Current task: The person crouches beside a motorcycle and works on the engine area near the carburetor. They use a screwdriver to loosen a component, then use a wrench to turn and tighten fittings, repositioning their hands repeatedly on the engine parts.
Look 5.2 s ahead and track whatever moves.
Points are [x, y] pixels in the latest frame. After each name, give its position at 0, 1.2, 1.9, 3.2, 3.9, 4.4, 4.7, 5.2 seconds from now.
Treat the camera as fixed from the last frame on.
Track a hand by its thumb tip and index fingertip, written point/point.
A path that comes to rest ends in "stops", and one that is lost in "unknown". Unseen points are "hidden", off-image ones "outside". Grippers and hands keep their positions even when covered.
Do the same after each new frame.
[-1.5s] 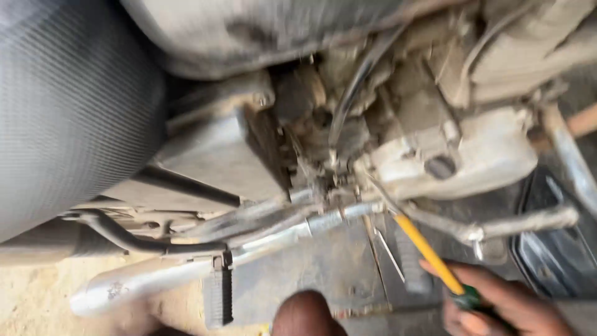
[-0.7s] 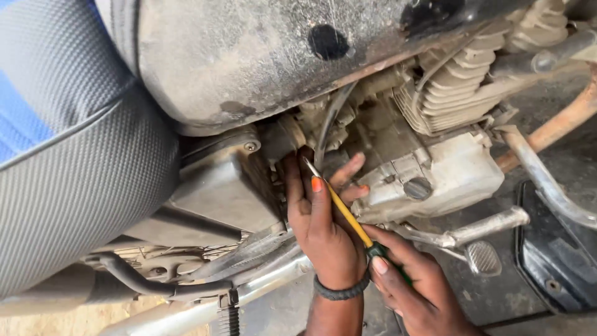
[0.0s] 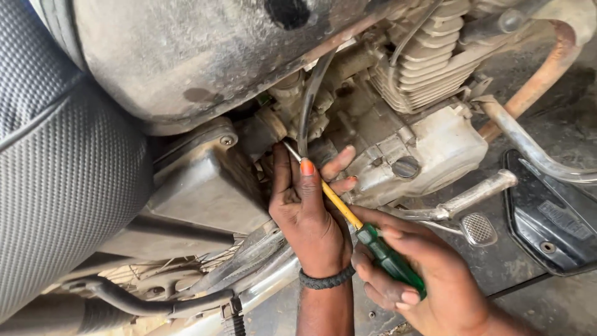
screwdriver with yellow shaft and green handle: [354, 221] [360, 205] [360, 207] [345, 213] [352, 211] [360, 208] stops
left hand: [307, 162]/[287, 136] [317, 155]/[286, 136] [317, 156]/[284, 135] [301, 170]/[280, 142] [304, 164]/[285, 138] [309, 165]/[286, 134] [314, 165]/[282, 136] [313, 168]/[279, 136]
right hand: [390, 236]/[352, 220] [378, 226]/[367, 197] [405, 228]/[365, 201] [380, 239]/[353, 223] [389, 254]/[371, 222] [408, 234]/[369, 221] [385, 241]/[371, 199] [384, 230]/[371, 199]

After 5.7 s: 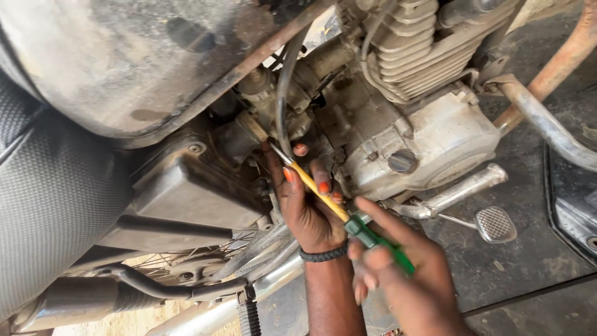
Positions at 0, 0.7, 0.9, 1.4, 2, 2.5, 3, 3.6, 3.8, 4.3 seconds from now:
right hand: [372, 249]/[356, 207] [388, 235]/[347, 214] [359, 246]/[355, 204] [395, 240]/[351, 222] [382, 253]/[366, 225] [368, 250]/[361, 214] [410, 237]/[351, 218] [395, 237]/[358, 215] [381, 254]/[370, 208] [367, 259]/[367, 205]

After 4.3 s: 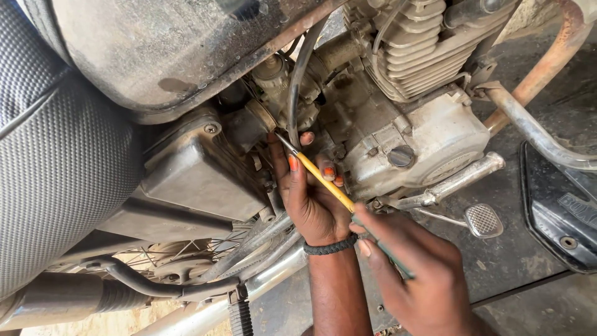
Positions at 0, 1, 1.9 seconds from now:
screwdriver with yellow shaft and green handle: [347, 203] [350, 208] [333, 236]
left hand: [292, 163]/[271, 134] [298, 163]/[275, 132] [339, 238]/[304, 192]
right hand: [374, 244]/[373, 196] [372, 252]/[371, 207] [355, 279]/[356, 236]

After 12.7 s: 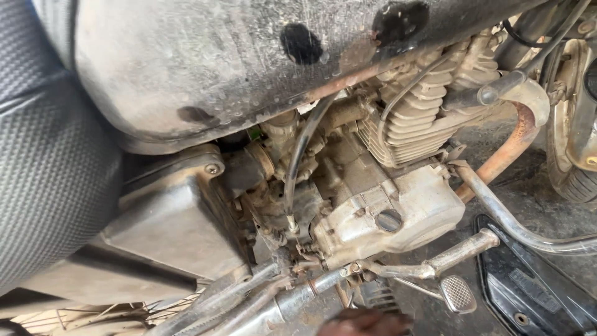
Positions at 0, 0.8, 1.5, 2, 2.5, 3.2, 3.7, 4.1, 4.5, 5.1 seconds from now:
silver combination wrench: hidden hidden outside outside [411, 211] [401, 200] [389, 196] [380, 192] [383, 190] [467, 165]
left hand: [403, 334]/[409, 321] outside/[416, 323] outside [433, 181]/[418, 139] [356, 133]/[364, 121] [395, 100]/[375, 83] [399, 133]/[373, 61] [388, 132]/[367, 56] [392, 131]/[372, 55] [399, 127]/[396, 60]
right hand: [588, 321]/[565, 307] outside/[340, 334] outside outside [413, 251]/[412, 174] [396, 222]/[388, 219] [386, 232]/[382, 226] [380, 210]/[371, 220] [381, 207]/[373, 230] [489, 219]/[471, 149]

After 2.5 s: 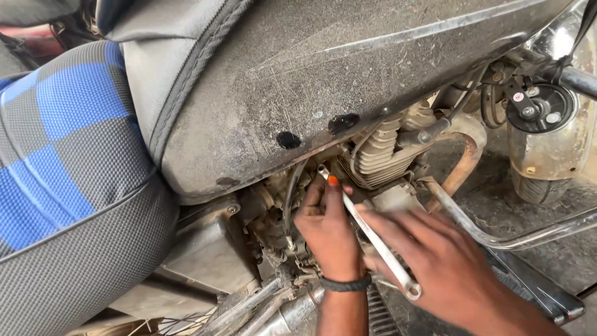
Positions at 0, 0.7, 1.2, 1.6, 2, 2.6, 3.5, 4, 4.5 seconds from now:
silver combination wrench: [369, 233] [369, 224] [362, 220] [356, 217] [359, 216] [389, 208] [362, 210] [369, 186] [376, 218]
left hand: [333, 182]/[339, 173] [357, 161]/[343, 150] [361, 182]/[341, 136] [354, 181]/[337, 134] [356, 181]/[340, 134] [357, 182]/[352, 142] [361, 202]/[328, 144] [355, 194]/[329, 145] [346, 204]/[335, 144]
right hand: [369, 258]/[369, 210] [365, 239]/[361, 237] [362, 246]/[360, 241] [357, 231]/[352, 237] [357, 228]/[353, 245] [400, 239]/[394, 198] [354, 227]/[358, 227] [350, 187]/[362, 196] [367, 232]/[366, 226]

